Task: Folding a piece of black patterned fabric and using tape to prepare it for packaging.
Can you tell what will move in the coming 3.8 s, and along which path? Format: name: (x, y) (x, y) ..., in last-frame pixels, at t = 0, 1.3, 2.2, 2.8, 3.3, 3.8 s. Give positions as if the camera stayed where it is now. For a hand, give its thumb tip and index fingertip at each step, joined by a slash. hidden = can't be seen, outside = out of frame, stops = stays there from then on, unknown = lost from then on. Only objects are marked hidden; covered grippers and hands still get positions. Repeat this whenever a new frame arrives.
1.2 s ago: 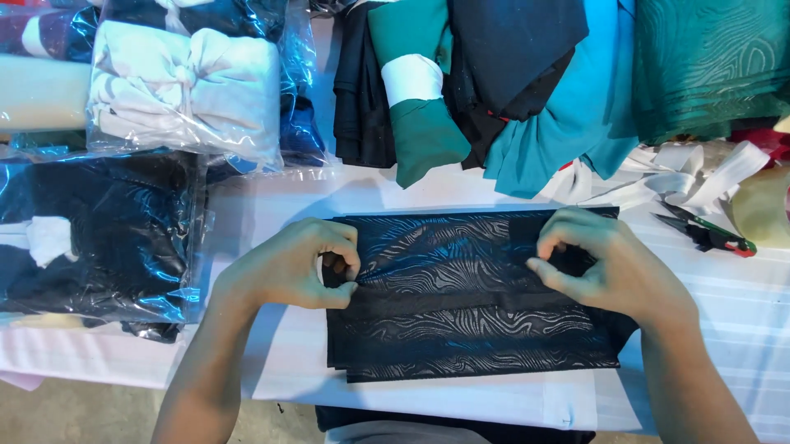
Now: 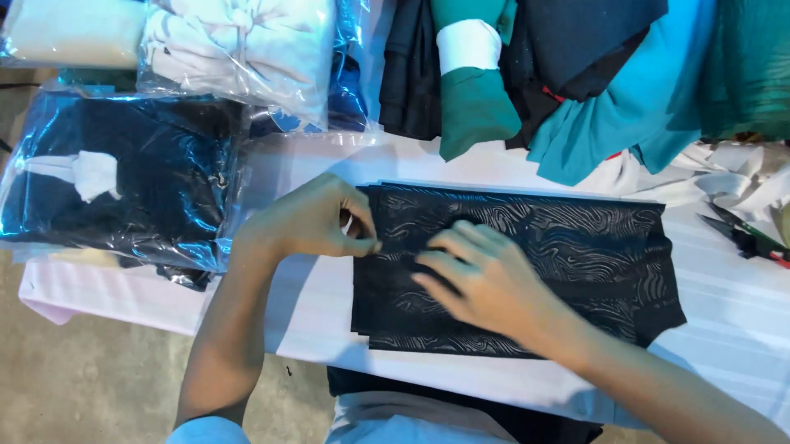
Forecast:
left hand: (381, 247)/(378, 249) (389, 253)/(358, 252) (391, 242)/(385, 252) (380, 269)/(391, 266) (392, 230)/(388, 240) (381, 266)/(379, 272)
right hand: (418, 274)/(419, 266) (406, 230)/(403, 229) (416, 229)/(409, 215) (417, 226)/(401, 220) (403, 258)/(397, 230) (418, 237)/(402, 218)

